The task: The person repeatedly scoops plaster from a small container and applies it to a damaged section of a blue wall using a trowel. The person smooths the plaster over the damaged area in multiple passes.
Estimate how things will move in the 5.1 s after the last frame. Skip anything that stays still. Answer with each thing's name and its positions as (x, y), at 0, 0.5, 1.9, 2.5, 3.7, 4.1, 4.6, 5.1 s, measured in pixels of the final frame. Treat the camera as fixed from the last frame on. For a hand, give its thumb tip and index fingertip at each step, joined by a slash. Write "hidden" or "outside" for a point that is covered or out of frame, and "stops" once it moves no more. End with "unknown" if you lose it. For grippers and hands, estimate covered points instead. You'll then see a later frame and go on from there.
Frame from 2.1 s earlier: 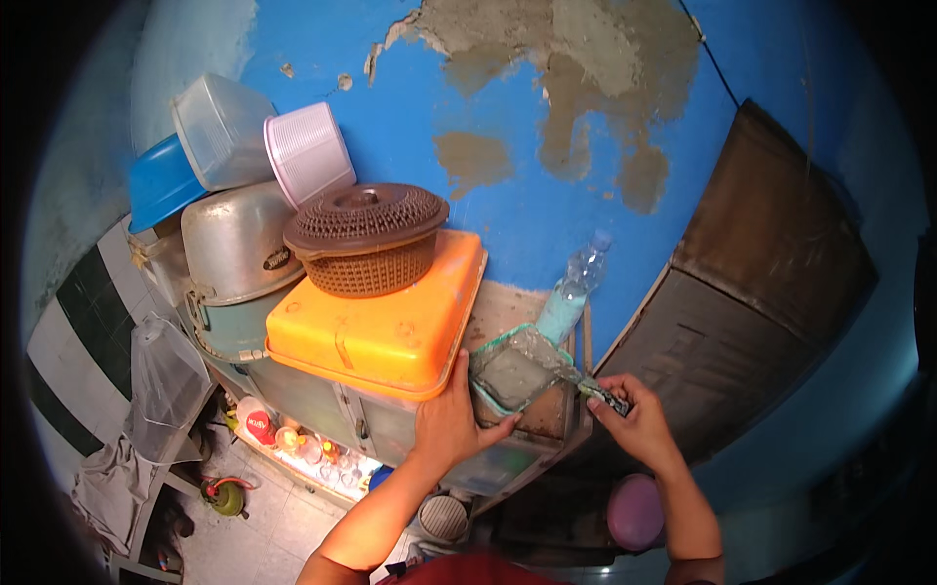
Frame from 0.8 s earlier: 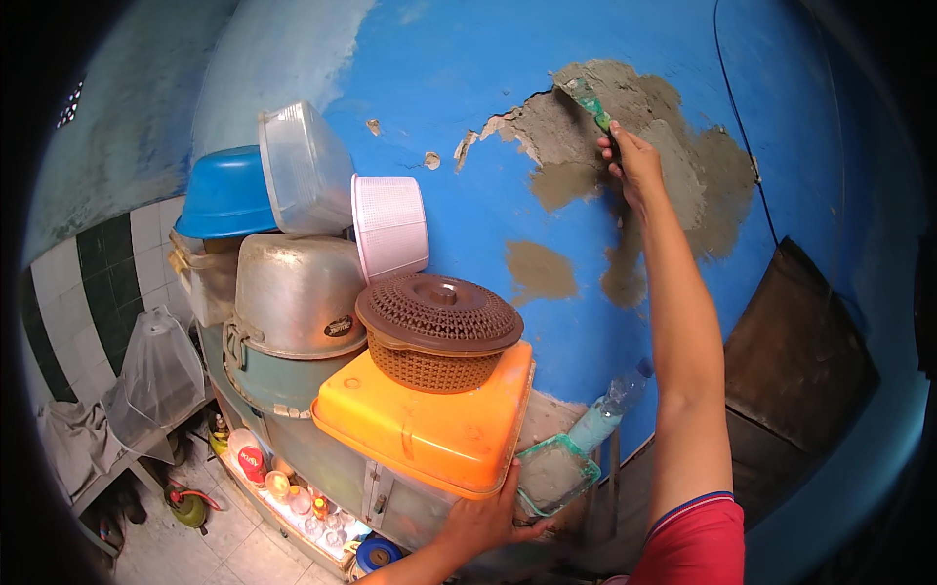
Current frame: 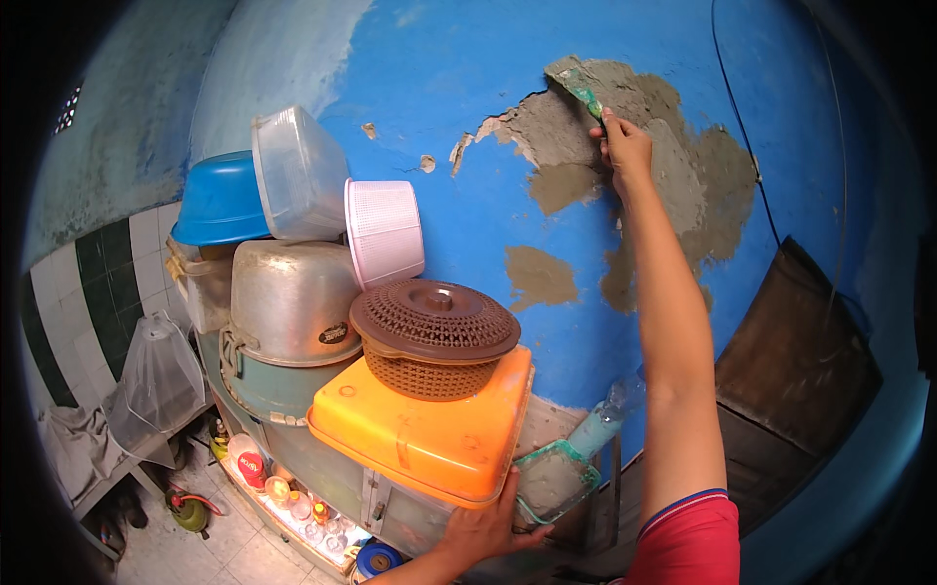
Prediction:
green-handled metal trowel: (590, 101) (609, 106) (605, 108) (603, 110) (634, 102) (659, 119) (676, 142) (657, 100)
right hand: (603, 107)/(593, 122) (622, 114)/(611, 125) (612, 131)/(612, 107) (622, 124)/(614, 129) (653, 105)/(646, 112) (678, 123)/(671, 127) (695, 148)/(690, 152) (673, 131)/(664, 111)

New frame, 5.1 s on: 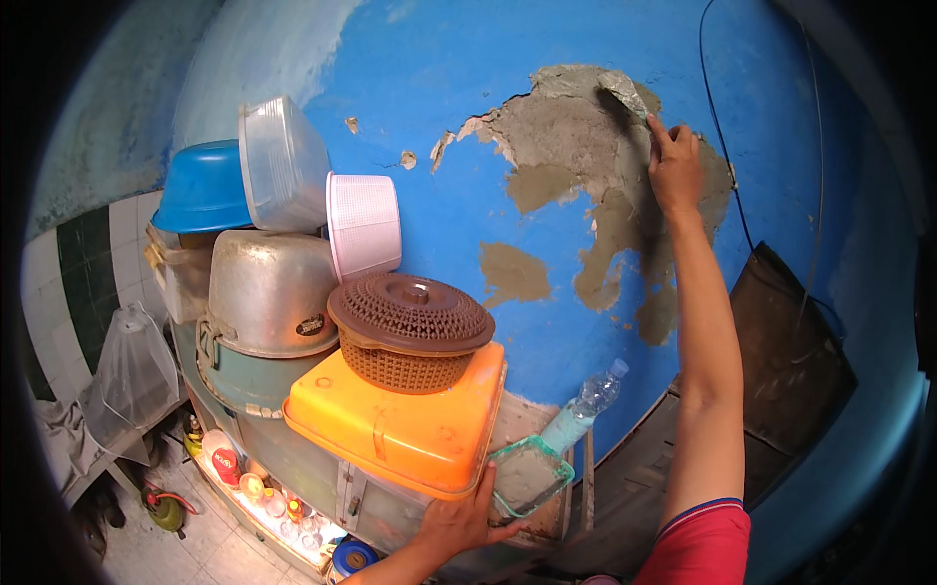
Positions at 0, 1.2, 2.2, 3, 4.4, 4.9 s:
green-handled metal trowel: (640, 108) (659, 130) (641, 102) (637, 124) (638, 131) (625, 113)
right hand: (653, 139)/(646, 119) (669, 165)/(665, 142) (650, 135)/(646, 116) (645, 158)/(643, 132) (654, 144)/(645, 155) (640, 124)/(629, 134)

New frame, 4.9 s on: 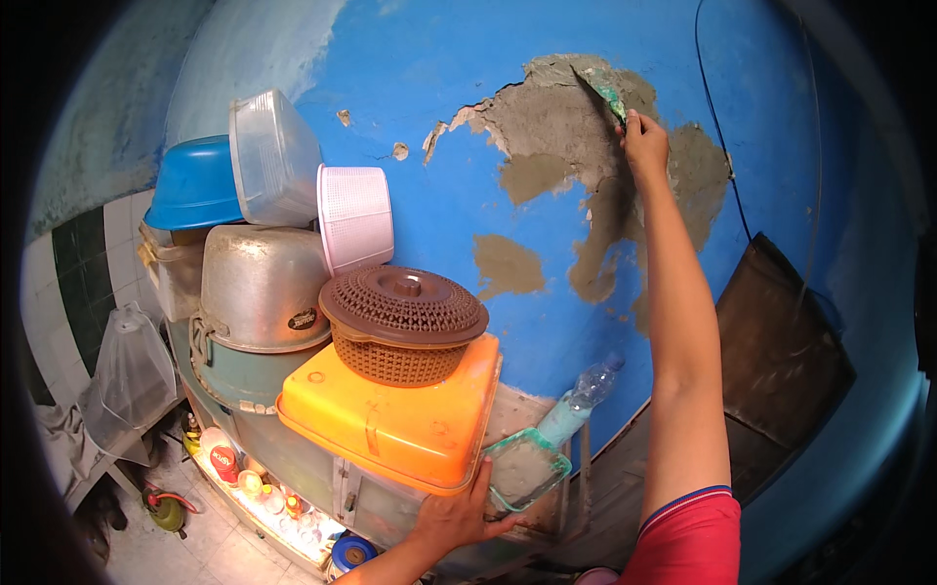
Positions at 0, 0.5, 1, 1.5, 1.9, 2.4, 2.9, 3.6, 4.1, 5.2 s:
green-handled metal trowel: (613, 102) (604, 102) (587, 96) (610, 118) (613, 232) (579, 478) (565, 466) (540, 475) (531, 486) (540, 442)
left hand: (517, 517)/(480, 460) (519, 516)/(480, 460) (522, 515)/(484, 461) (523, 517)/(485, 462) (512, 523)/(475, 455) (505, 514)/(463, 444) (503, 510)/(459, 441) (505, 509)/(462, 440) (505, 510)/(461, 437) (499, 512)/(454, 435)
right hand: (629, 113)/(618, 124) (618, 112)/(607, 124) (604, 108)/(595, 118) (627, 130)/(616, 140) (636, 248)/(625, 250) (598, 494)/(601, 479) (576, 481)/(579, 470) (548, 489)/(553, 475) (545, 506)/(550, 487) (558, 445)/(551, 435)

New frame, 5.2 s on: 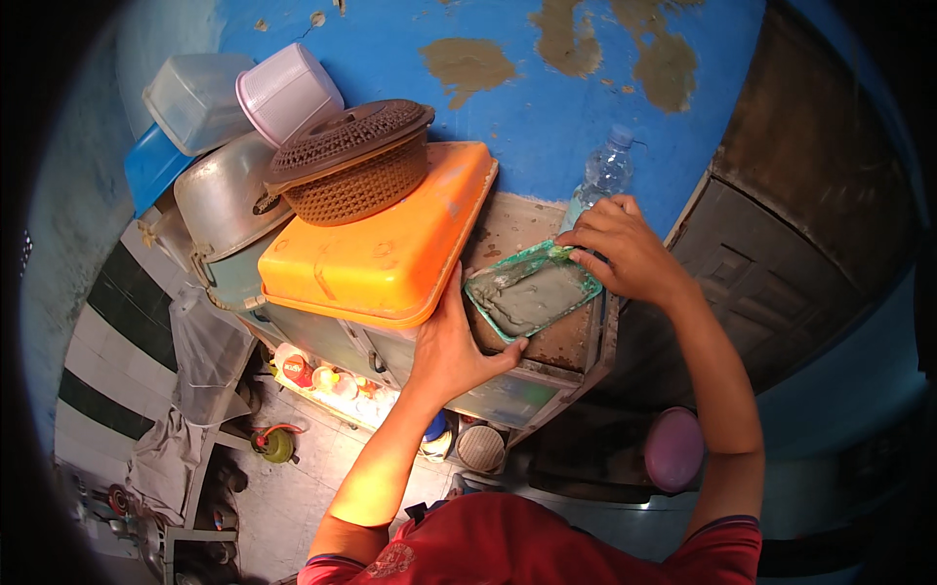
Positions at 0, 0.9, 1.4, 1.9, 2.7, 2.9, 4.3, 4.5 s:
green-handled metal trowel: (553, 254) (556, 270) (564, 268) (569, 270) (605, 262) (620, 230) outside outside
left hand: (519, 348)/(451, 262) (518, 346)/(451, 260) (522, 349)/(454, 262) (522, 350)/(454, 260) (526, 344)/(455, 260) (532, 345)/(460, 262) (547, 353)/(480, 277) (545, 352)/(478, 276)
right hand: (577, 257)/(566, 245) (582, 275)/(567, 260) (590, 270)/(578, 260) (593, 274)/(582, 262) (628, 282)/(627, 267) (640, 259)/(644, 241) outside outside

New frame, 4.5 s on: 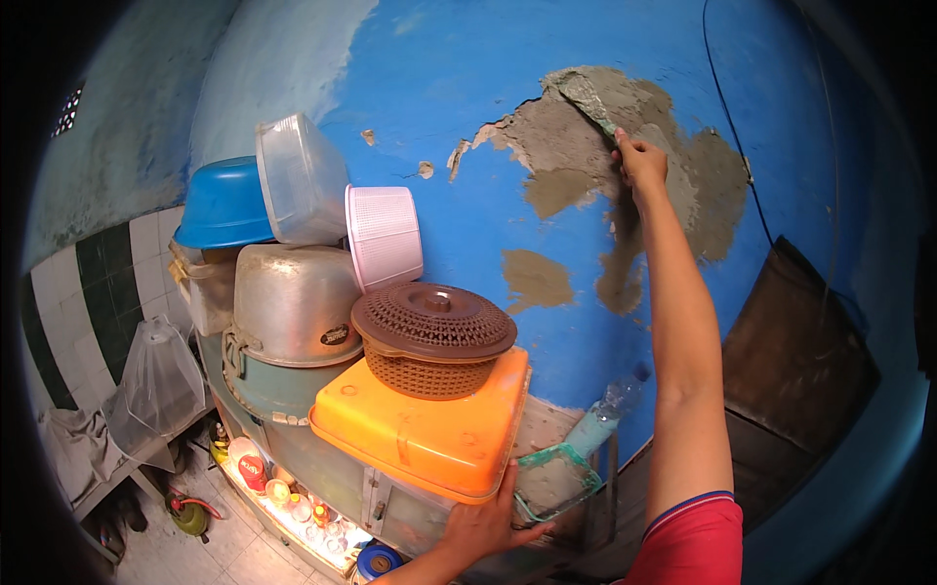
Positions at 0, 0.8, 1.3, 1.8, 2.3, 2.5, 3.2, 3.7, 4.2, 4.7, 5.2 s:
green-handled metal trowel: (605, 124) (624, 126) (637, 112) (586, 120) (545, 137) (555, 129) (566, 121) (579, 129) (618, 135) (577, 145) (577, 138)
right hand: (612, 129)/(616, 149) (634, 137)/(634, 153) (645, 115)/(654, 130) (590, 129)/(583, 139) (547, 151)/(539, 163) (555, 145)/(548, 156) (562, 135)/(555, 146) (580, 141)/(579, 154) (623, 149)/(617, 166) (588, 158)/(589, 171) (593, 144)/(601, 159)

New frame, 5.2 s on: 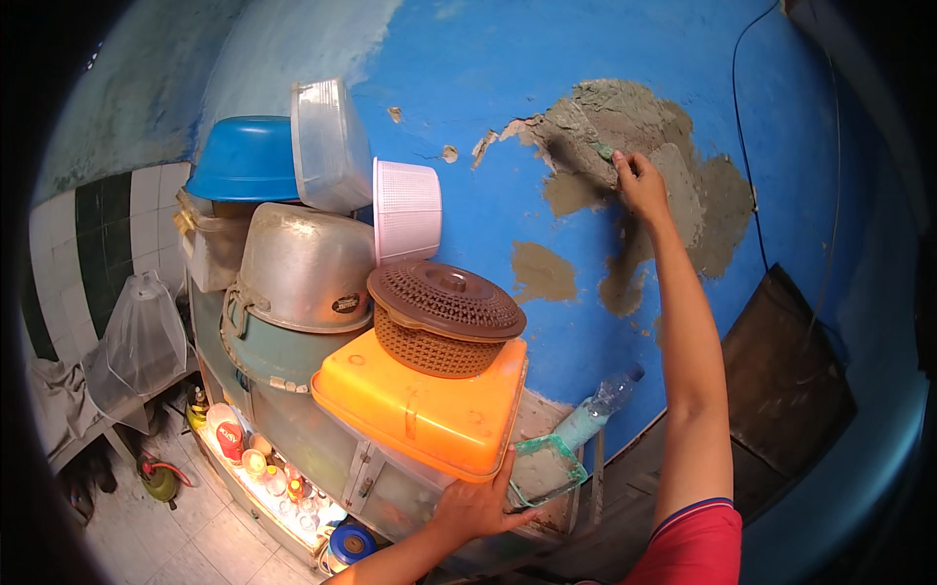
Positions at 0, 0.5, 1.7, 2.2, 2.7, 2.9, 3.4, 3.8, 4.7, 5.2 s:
green-handled metal trowel: (599, 146) (583, 156) (562, 145) (565, 154) (577, 148) (583, 166) (569, 164) (582, 157) (623, 459) (594, 481)
left hand: (538, 511)/(505, 448) (541, 512)/(507, 448) (542, 512)/(508, 448) (541, 514)/(507, 451) (542, 514)/(510, 451) (542, 513)/(510, 449) (541, 513)/(509, 450) (541, 514)/(508, 451) (525, 515)/(491, 438) (520, 507)/(488, 433)
right hand: (614, 154)/(618, 170) (594, 162)/(603, 176) (582, 183)/(571, 147) (592, 197)/(575, 162) (597, 192)/(587, 158) (603, 208)/(594, 174) (593, 206)/(579, 171) (599, 201)/(591, 168) (641, 476)/(644, 454) (616, 491)/(617, 479)

